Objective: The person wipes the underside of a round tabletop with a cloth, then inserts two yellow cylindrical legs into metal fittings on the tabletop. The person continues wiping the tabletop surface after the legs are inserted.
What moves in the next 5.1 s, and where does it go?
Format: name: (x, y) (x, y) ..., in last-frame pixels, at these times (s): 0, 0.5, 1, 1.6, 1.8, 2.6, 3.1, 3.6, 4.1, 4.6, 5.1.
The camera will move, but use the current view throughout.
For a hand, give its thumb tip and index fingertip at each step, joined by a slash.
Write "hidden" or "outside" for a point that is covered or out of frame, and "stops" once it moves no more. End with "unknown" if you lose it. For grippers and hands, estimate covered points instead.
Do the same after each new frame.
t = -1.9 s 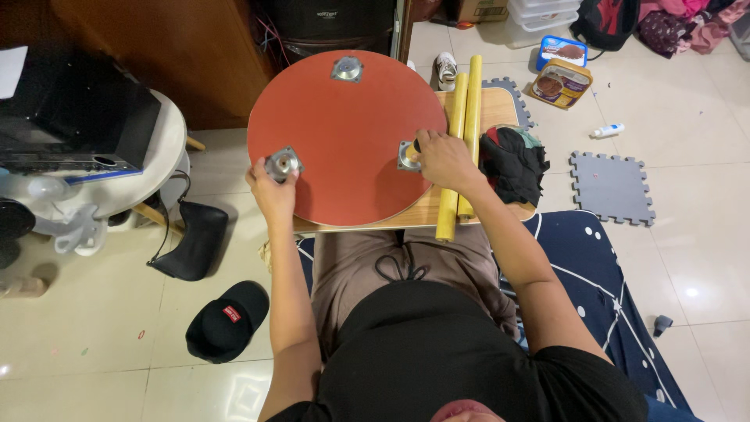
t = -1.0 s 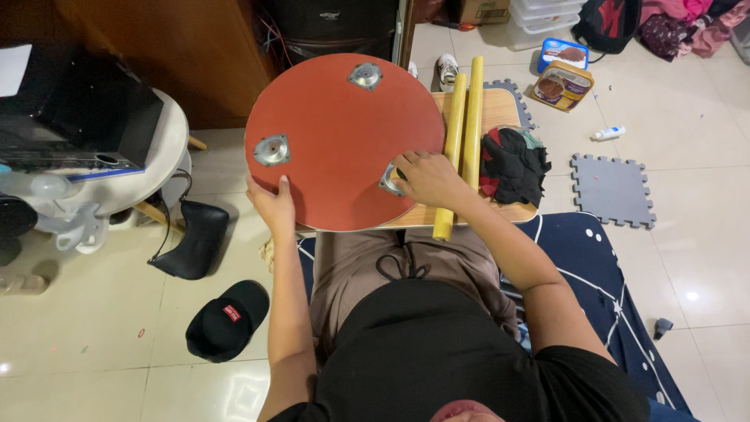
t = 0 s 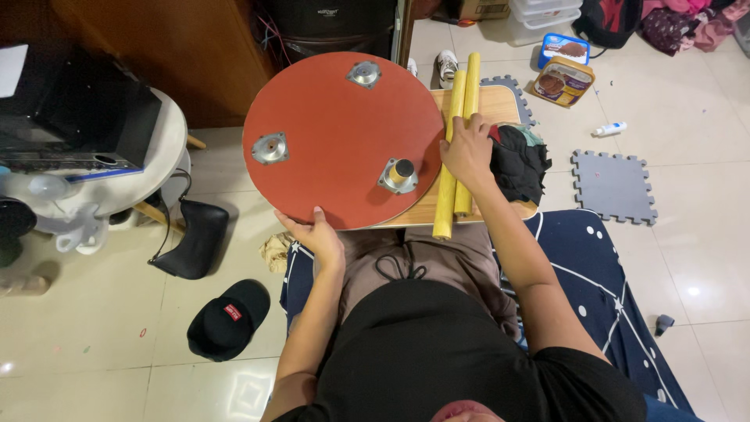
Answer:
round red tabletop: (343, 141) (341, 137) (346, 149) (354, 152) (356, 154) (360, 157) (360, 157) (358, 155) (359, 149) stops
yellow cylindrical table leg: (451, 154) (452, 153) (456, 152) (463, 150) (464, 151) (464, 154) (464, 154) (464, 152) stops
left hand: (317, 208)/(278, 206) (302, 202)/(268, 190) (282, 200)/(254, 177) (271, 176)/(258, 144) (270, 167)/(260, 136) (276, 152)/(271, 129) (278, 192)/(262, 177) (271, 187)/(261, 169) (267, 153)/(264, 132) (272, 134)/(272, 116) (276, 171)/(272, 162)
right hand: (444, 144)/(458, 126) (442, 143)/(451, 125) (449, 140)/(463, 112) (457, 130)/(471, 107) (457, 131)/(470, 108) (458, 134)/(470, 110) (458, 134)/(470, 109) (458, 130)/(469, 104) (461, 132)/(471, 106) (461, 133)/(472, 105) (463, 129)/(474, 101)

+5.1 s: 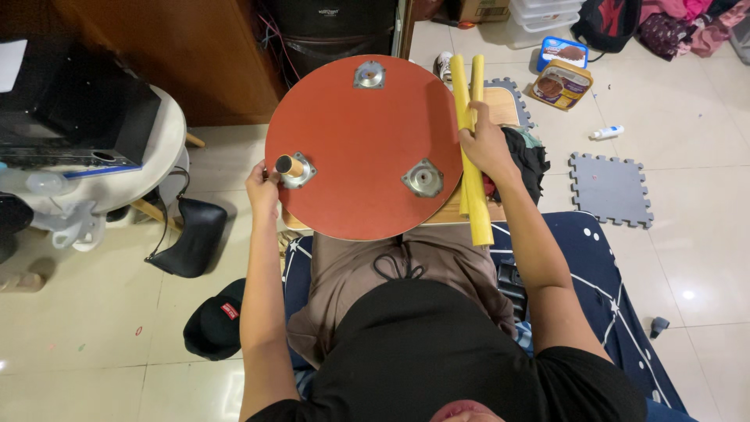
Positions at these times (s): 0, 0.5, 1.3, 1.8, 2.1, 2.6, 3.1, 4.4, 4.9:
yellow cylindrical table leg: (470, 150) (485, 100) (485, 97) (476, 94) (473, 95) (478, 92) (485, 105) (492, 109) (477, 118)
left hand: (276, 170)/(272, 161) (265, 157)/(259, 144) (421, 202)/(415, 162) (420, 176)/(416, 150) (420, 175)/(419, 152) (420, 173)/(419, 147) (420, 175)/(422, 144) (417, 176)/(424, 149) (423, 175)/(420, 152)
right hand: (465, 131)/(476, 103) (505, 76)/(511, 55) (488, 108)/(507, 68) (463, 129)/(472, 90) (450, 135)/(458, 97) (441, 133)/(456, 96) (443, 153)/(447, 114) (447, 158)/(446, 117) (440, 160)/(436, 132)

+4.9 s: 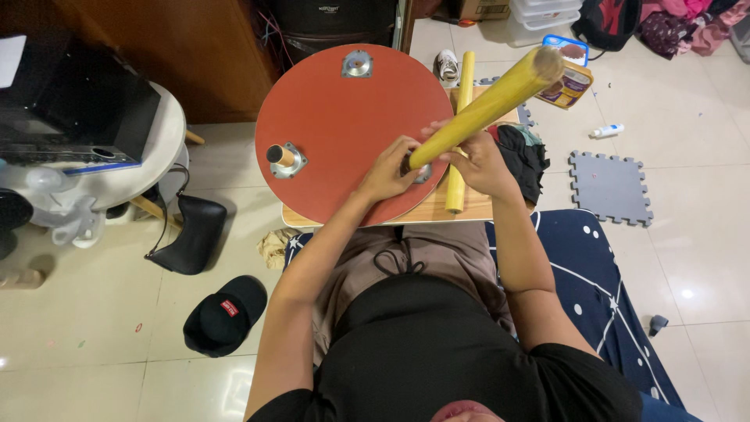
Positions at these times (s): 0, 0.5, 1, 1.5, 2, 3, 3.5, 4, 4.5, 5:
yellow cylindrical table leg: (477, 115) (482, 135) (489, 113) (493, 129) (502, 133) (487, 122) (501, 77) (479, 76) (501, 90) (510, 92)
left hand: (422, 172)/(420, 149) (418, 172)/(421, 146) (424, 173)/(420, 149) (422, 174)/(426, 147) (419, 170)/(425, 139) (432, 166)/(422, 144) (438, 148)/(428, 127) (410, 148)/(428, 127) (432, 157)/(432, 133) (424, 155)/(432, 131)
right hand: (439, 156)/(435, 129) (441, 162)/(435, 130) (447, 156)/(448, 119) (441, 165)/(444, 134) (443, 166)/(447, 125) (434, 161)/(442, 134) (454, 125)/(455, 96) (458, 97)/(473, 67) (441, 131)/(458, 108) (458, 135)/(463, 101)

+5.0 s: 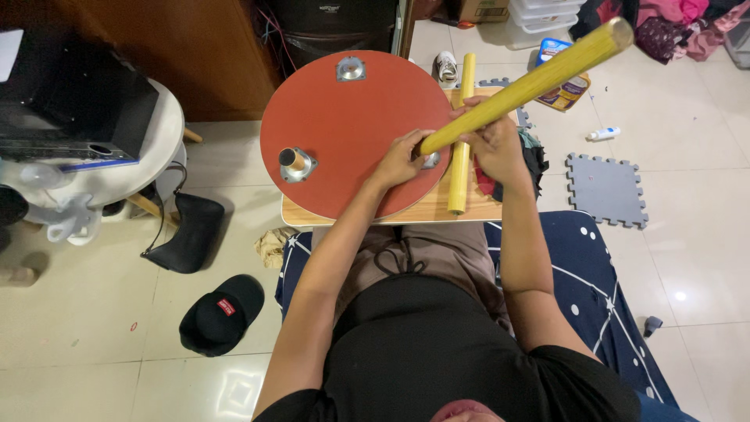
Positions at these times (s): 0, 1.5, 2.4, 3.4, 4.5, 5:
yellow cylindrical table leg: (513, 95) (518, 85) (507, 74) (496, 73) (500, 71) (491, 70)
left hand: (425, 157)/(435, 132) (432, 158)/(430, 135) (426, 155)/(433, 124) (426, 153)/(432, 120) (435, 158)/(429, 120) (429, 156)/(426, 118)
right hand: (461, 137)/(467, 103) (476, 125)/(492, 80) (465, 117)/(481, 76) (463, 117)/(474, 74) (445, 122)/(462, 88) (436, 117)/(462, 77)

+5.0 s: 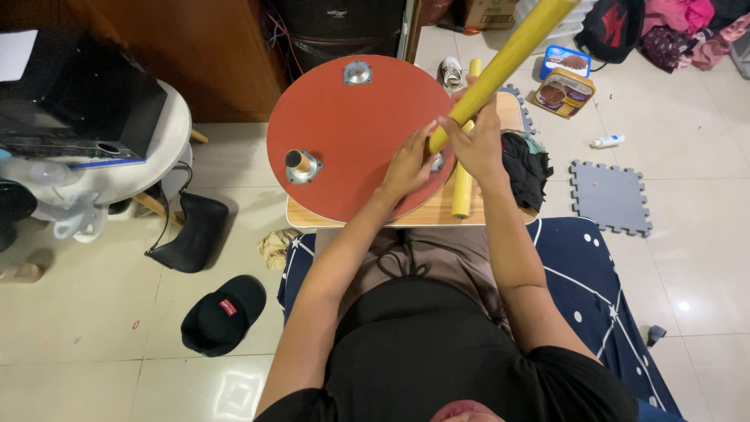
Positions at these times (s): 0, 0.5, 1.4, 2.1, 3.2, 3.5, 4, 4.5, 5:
right hand: (442, 120)/(469, 81) (452, 118)/(480, 93) (455, 113)/(489, 87) (461, 125)/(474, 86) (448, 120)/(478, 89) (444, 116)/(472, 86) (462, 123)/(471, 80) (462, 122)/(472, 89) (468, 127)/(478, 103)

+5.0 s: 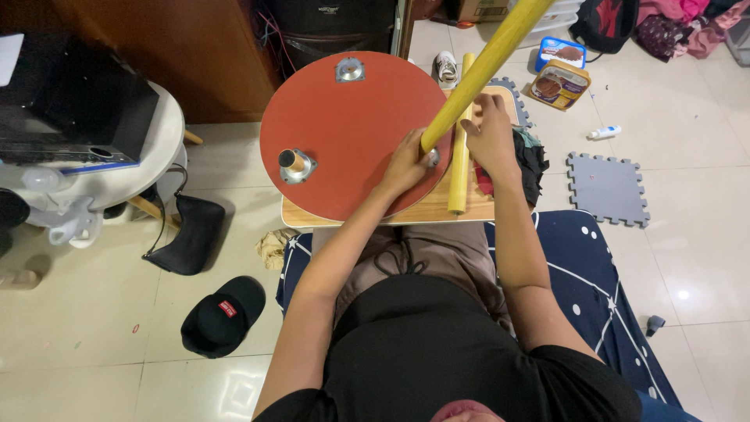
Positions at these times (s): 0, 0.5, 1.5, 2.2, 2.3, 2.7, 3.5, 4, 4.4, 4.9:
round red tabletop: (356, 136) (354, 135) (356, 138) (356, 129) (359, 132) (363, 120) (365, 155) stops
yellow cylindrical table leg: (479, 73) (477, 71) (424, 191) (424, 191) (424, 191) (424, 191) (424, 191) (424, 191) (424, 191) (417, 194)
yellow cylindrical table leg: (462, 135) (461, 133) (453, 115) (463, 125) (461, 130) (460, 140) (422, 175) (449, 113) (450, 101) (435, 97)
left hand: (431, 155)/(431, 131) (418, 157)/(421, 129) (281, 160)/(274, 170) (277, 149)/(269, 154) (277, 147)/(272, 152) (273, 135)/(267, 137) (277, 142)/(276, 139) (260, 143)/(251, 133) (390, 216)/(369, 174) (415, 214)/(419, 195)
right hand: (463, 123)/(472, 100) (446, 123)/(452, 90) (440, 107)/(435, 102) (457, 127)/(442, 126) (453, 131)/(441, 133) (451, 162)/(438, 156) (421, 206)/(406, 194) (432, 125)/(430, 102) (430, 79)/(436, 88) (412, 64)/(422, 80)

